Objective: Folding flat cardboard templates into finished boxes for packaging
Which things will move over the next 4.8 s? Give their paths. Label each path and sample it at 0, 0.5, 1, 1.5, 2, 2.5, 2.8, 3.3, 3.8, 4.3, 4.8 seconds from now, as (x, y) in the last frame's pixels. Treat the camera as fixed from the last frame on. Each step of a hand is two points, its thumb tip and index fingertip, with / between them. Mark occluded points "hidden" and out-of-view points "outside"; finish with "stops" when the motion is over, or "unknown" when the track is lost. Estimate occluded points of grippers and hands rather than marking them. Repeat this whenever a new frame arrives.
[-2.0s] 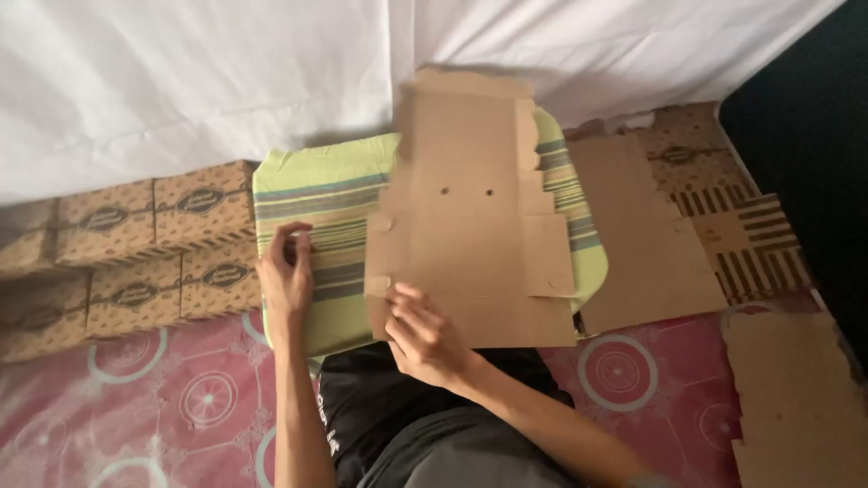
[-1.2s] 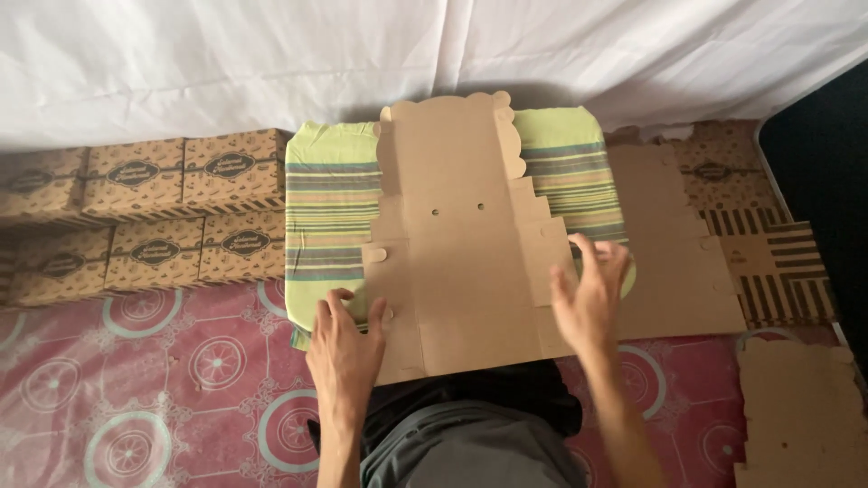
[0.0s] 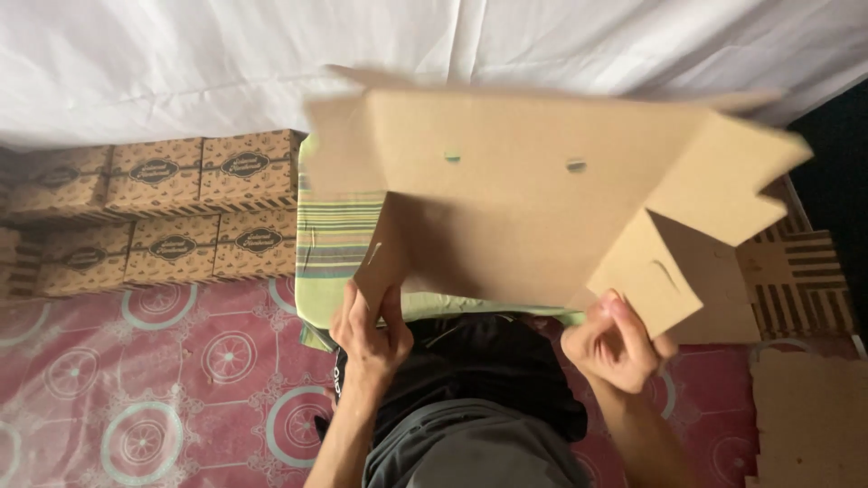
brown cardboard box template: (513, 190) (464, 189) stops
left hand: (397, 285)/(375, 266) (394, 238)/(378, 225) (401, 270)/(381, 249) (439, 254)/(445, 232) (514, 290)/(498, 229) (507, 284)/(490, 243) (506, 282)/(490, 242) (494, 282)/(486, 246) (434, 234)/(431, 206) (442, 281)/(435, 243) (446, 265)/(436, 226)
right hand: (610, 293)/(617, 302) (538, 235)/(538, 218) (560, 254)/(566, 228) (542, 249)/(537, 222) (517, 277)/(516, 237) (509, 218)/(499, 180) (526, 317)/(514, 270) (493, 215)/(489, 184) (438, 275)/(452, 201) (445, 292)/(450, 213) (445, 293)/(454, 212)

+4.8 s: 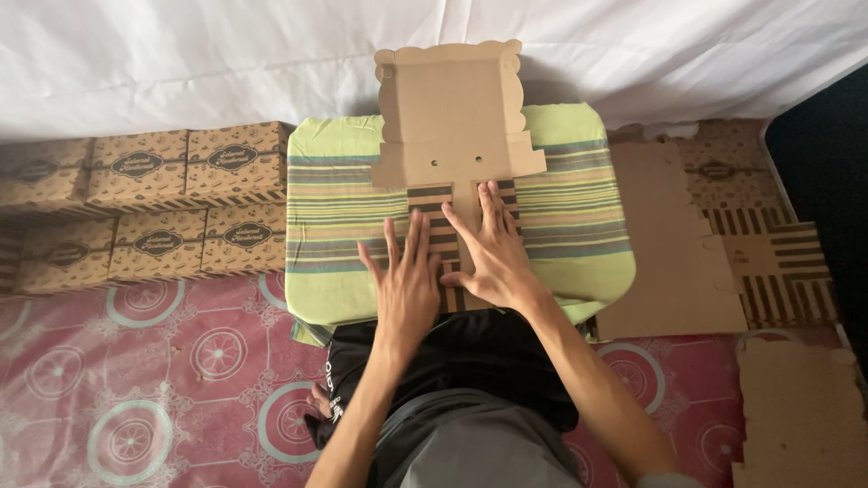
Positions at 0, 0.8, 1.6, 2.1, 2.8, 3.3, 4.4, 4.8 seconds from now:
left hand: (438, 258)/(427, 218) (432, 249)/(434, 219) (385, 287)/(425, 252) (402, 301)/(394, 273) (410, 252)/(399, 238) (403, 250)/(397, 240) (404, 259)/(402, 222) (401, 258)/(404, 219)
right hand: (437, 286)/(446, 205) (473, 231)/(465, 199) (567, 254)/(535, 232) (573, 269)/(567, 258) (499, 271)/(525, 227) (419, 290)/(430, 246) (414, 295)/(404, 247) (530, 252)/(530, 211)

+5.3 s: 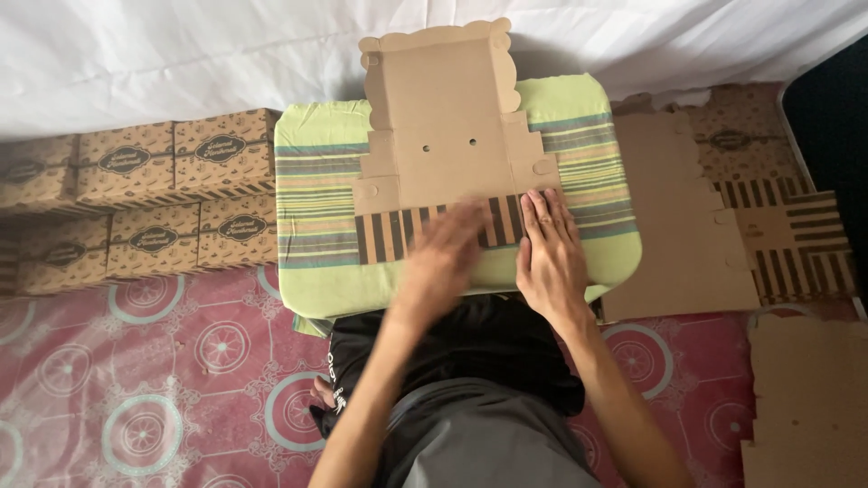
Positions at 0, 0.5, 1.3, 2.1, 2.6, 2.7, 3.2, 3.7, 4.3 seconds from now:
left hand: (478, 248)/(485, 212) (389, 266)/(356, 239) (389, 258)/(380, 224) (410, 219)/(382, 200) (402, 213)/(363, 190) (404, 214)/(367, 190) (404, 216)/(369, 190) (401, 216)/(365, 190) (379, 215)/(366, 191)
right hand: (525, 241)/(522, 197) (558, 229)/(595, 179) (542, 241)/(560, 182) (537, 241)/(547, 181) (537, 239)/(543, 180) (536, 238)/(542, 179) (536, 238)/(543, 181) (532, 233)/(559, 185) (394, 254)/(392, 233)

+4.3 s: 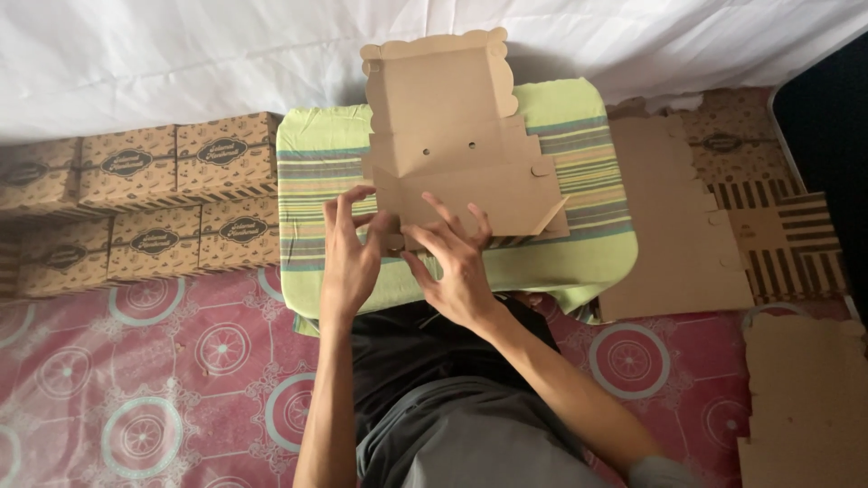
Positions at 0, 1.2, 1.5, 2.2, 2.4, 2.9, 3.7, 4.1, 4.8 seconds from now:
left hand: (388, 213)/(375, 189) (402, 234)/(376, 195) (406, 236)/(380, 196) (407, 237)/(386, 199) (408, 236)/(385, 200) (408, 235)/(383, 197) (407, 235)/(382, 202) (407, 236)/(395, 214) (409, 244)/(421, 246)
right hand: (401, 252)/(400, 232) (406, 254)/(398, 232) (407, 254)/(398, 231) (407, 252)/(398, 230) (408, 252)/(399, 231) (409, 252)/(398, 229) (409, 252)/(398, 229) (442, 241)/(419, 228) (426, 239)/(427, 247)

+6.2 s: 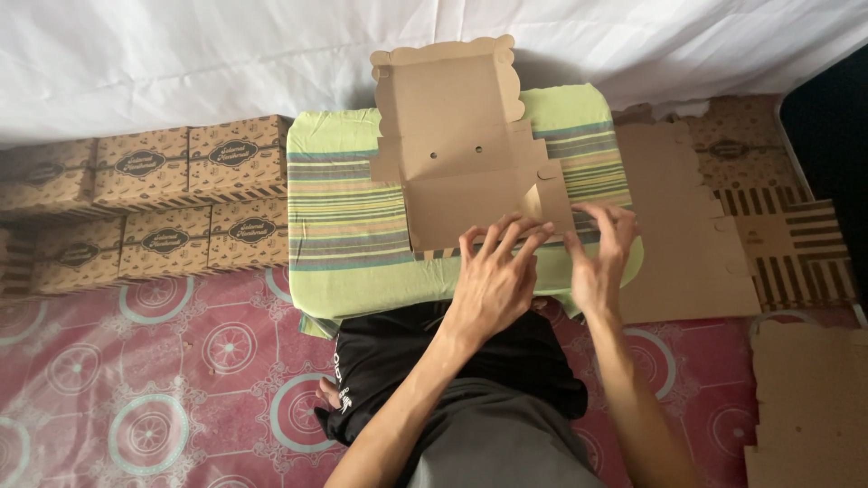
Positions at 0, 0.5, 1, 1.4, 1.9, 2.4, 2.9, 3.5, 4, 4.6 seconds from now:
left hand: (528, 260)/(552, 227) (533, 259)/(551, 232) (545, 226)/(545, 188) (544, 222)/(533, 184) (545, 228)/(540, 194) (530, 228)/(523, 181) (525, 229)/(517, 177) (448, 166)/(391, 126) (410, 216)/(390, 145) (416, 209)/(382, 149)
right hand: (565, 233)/(573, 207) (546, 225)/(556, 209) (545, 226)/(550, 211) (539, 232)/(548, 216) (538, 235)/(548, 220) (538, 234)/(547, 211) (529, 236)/(531, 213) (556, 229)/(553, 185) (522, 195)/(549, 139) (527, 201)/(564, 129)

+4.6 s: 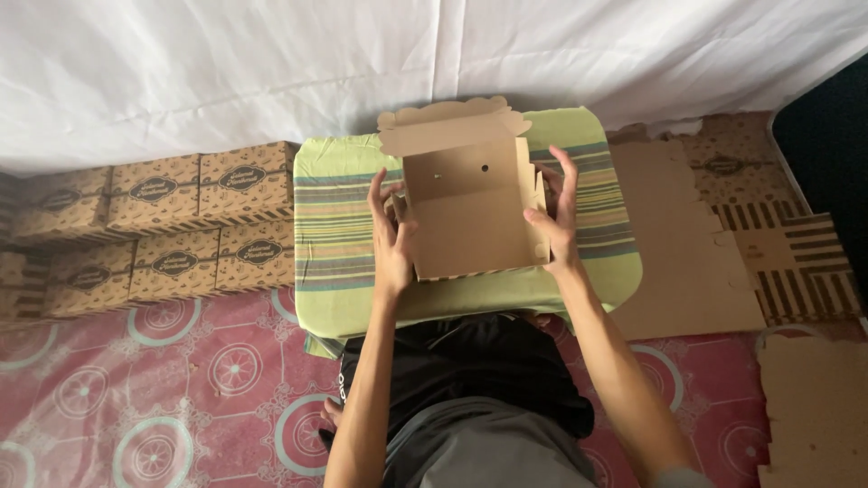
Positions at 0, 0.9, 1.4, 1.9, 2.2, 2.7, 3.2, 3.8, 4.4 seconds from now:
left hand: (414, 226)/(381, 170) (486, 201)/(489, 173) (537, 198)/(518, 200) (521, 191)/(508, 196) (522, 191)/(508, 196) (523, 192)/(510, 208) (524, 193)/(511, 209) (523, 192)/(509, 198) (528, 195)/(512, 205)
right hand: (519, 216)/(552, 148) (516, 210)/(519, 182) (534, 202)/(535, 177) (542, 202)/(535, 196) (543, 204)/(537, 196) (547, 201)/(538, 193) (549, 203)/(541, 195) (543, 201)/(538, 193) (542, 197)/(549, 170)

